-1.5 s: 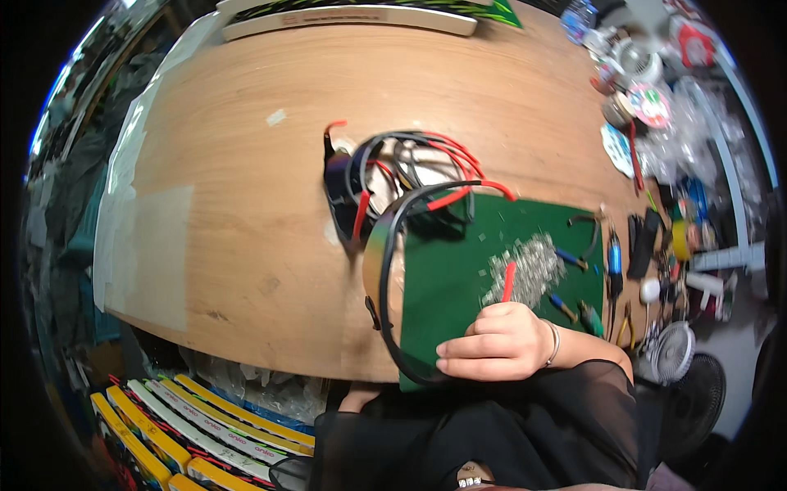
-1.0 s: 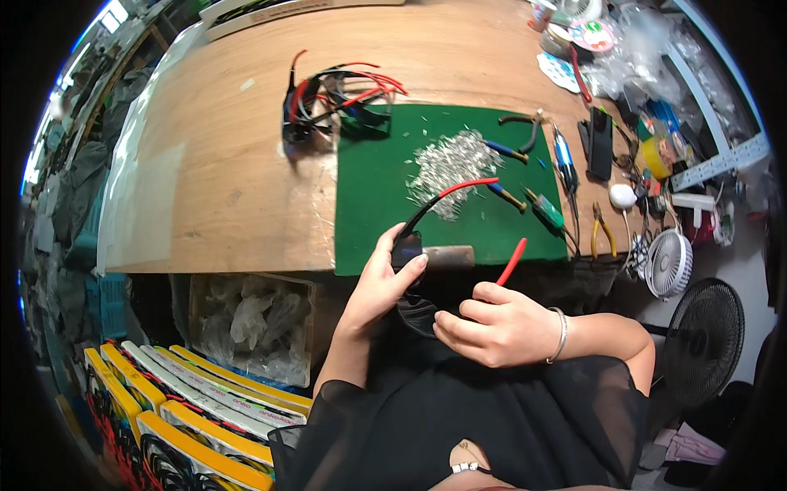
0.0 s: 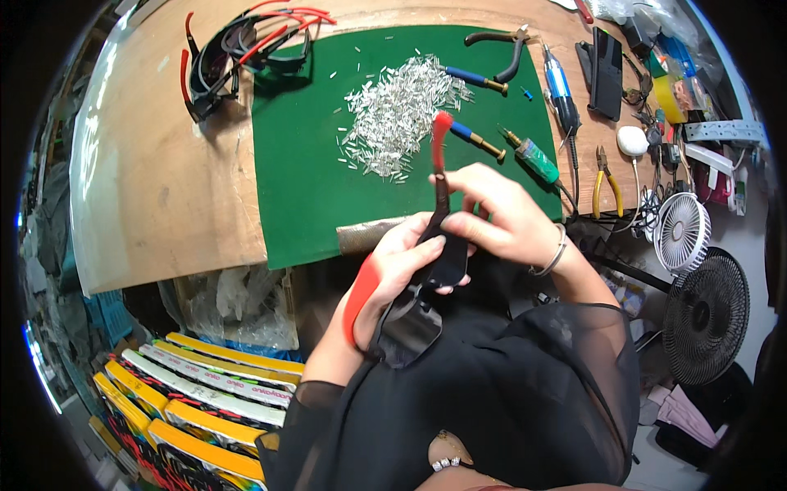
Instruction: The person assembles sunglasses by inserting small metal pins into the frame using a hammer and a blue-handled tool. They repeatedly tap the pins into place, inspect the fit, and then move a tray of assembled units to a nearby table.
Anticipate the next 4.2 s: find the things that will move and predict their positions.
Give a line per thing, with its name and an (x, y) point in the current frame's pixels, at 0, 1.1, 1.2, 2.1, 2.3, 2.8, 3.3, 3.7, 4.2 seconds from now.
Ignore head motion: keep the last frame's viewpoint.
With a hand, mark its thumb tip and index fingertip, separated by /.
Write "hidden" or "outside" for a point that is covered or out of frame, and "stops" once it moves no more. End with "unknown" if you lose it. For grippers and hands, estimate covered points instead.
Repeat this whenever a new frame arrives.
black sunglasses with mirrored lens and red tips: (424, 288) (387, 200) (386, 197) (381, 189) (387, 195) (394, 205) (396, 209) (395, 211) (399, 217)
blue and brass screwdriver: (475, 80) (475, 80) (475, 80) (475, 80) (475, 80) (466, 77) (484, 101) (469, 92) (469, 92)
blue and brass screwdriver: (475, 139) (475, 139) (475, 139) (475, 139) (475, 139) (475, 139) (475, 139) (463, 135) (489, 250)
left hand: (441, 228)/(452, 217) (430, 232)/(446, 241) (434, 229)/(449, 239) (432, 228)/(451, 238) (434, 227)/(451, 237) (441, 234)/(457, 247) stops
right hand: (447, 222)/(438, 178) (504, 248)/(503, 229) (518, 223)/(519, 203) (539, 134)/(540, 120) (567, 112)/(566, 101) (474, 83)/(481, 71) (484, 108)/(493, 100) (465, 139)/(476, 124) (495, 258)/(486, 246)

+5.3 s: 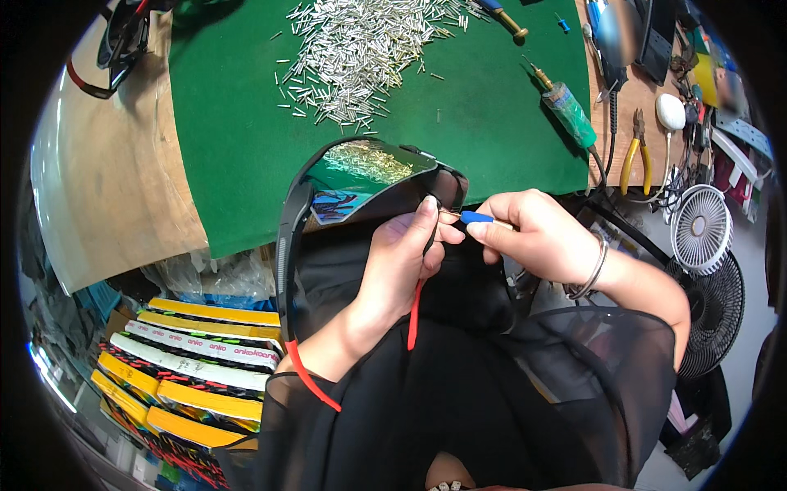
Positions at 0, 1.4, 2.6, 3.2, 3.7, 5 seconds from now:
black sunglasses with mirrored lens and red tips: (379, 174) (386, 212) (390, 222) (375, 213) (371, 195) (378, 184)
blue and brass screwdriver: (487, 222) (475, 222) (476, 214) (472, 217) (466, 214) (485, 218)
left hand: (428, 199)/(451, 229) (426, 201)/(453, 229) (405, 209)/(426, 228) (423, 205)/(440, 233) (424, 201)/(439, 228) (421, 198)/(441, 225)
right hand: (477, 229)/(485, 231) (471, 234)/(489, 226) (470, 221)/(472, 223) (468, 227)/(486, 222) (464, 224)/(486, 231) (472, 212)/(488, 212)

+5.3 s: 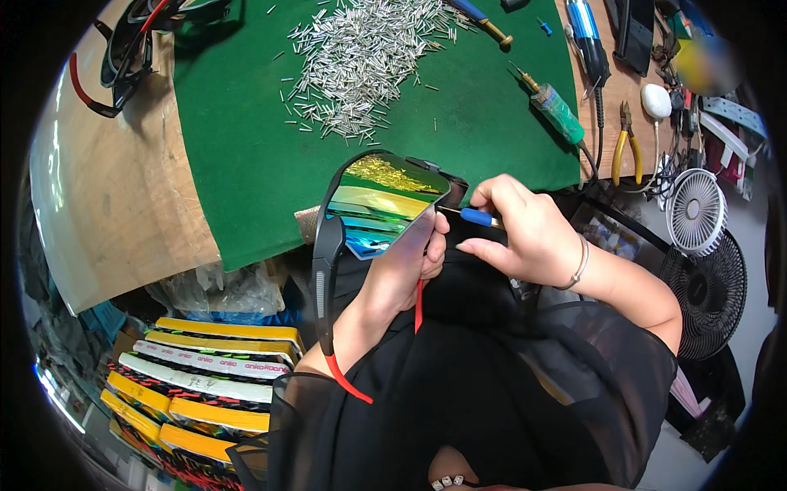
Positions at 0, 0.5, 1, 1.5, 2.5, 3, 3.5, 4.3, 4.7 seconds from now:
black sunglasses with mirrored lens and red tips: (387, 191) (388, 190) (389, 188) (392, 187) (392, 187) (391, 187) (391, 187) (390, 179) (353, 191)
blue and brass screwdriver: (487, 220) (480, 217) (471, 214) (472, 217) (481, 218) (486, 220) (474, 216) (490, 221) (527, 182)
right hand: (473, 217)/(487, 214) (474, 227)/(484, 209) (473, 228)/(487, 212) (471, 228)/(488, 214) (474, 228)/(488, 214) (472, 223)/(490, 215) (482, 235)/(490, 210) (477, 234)/(485, 208) (522, 187)/(523, 164)

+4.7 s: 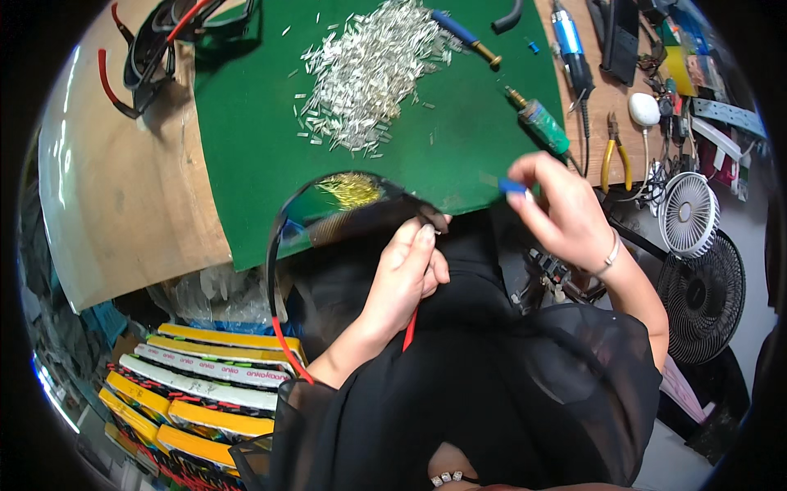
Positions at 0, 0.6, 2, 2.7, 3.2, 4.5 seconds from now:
black sunglasses with mirrored lens and red tips: (359, 199) (329, 196) (412, 244) (374, 232) (399, 242) (440, 259)
blue and brass screwdriver: (518, 189) (458, 75) stops
yellow-handled cutting pliers: (614, 147) (618, 150) (491, 264) (475, 257) (485, 260) hidden
left hand: (424, 225)/(443, 226) (407, 195)/(426, 193) (404, 215)/(421, 221) (388, 215)/(405, 224) (392, 217)/(405, 226) (384, 234)/(398, 226)
right hand: (514, 195)/(515, 173) (611, 142)/(624, 145) (472, 269)/(467, 247) (466, 269)/(460, 239) (464, 268)/(460, 243) (470, 274)/(466, 267)

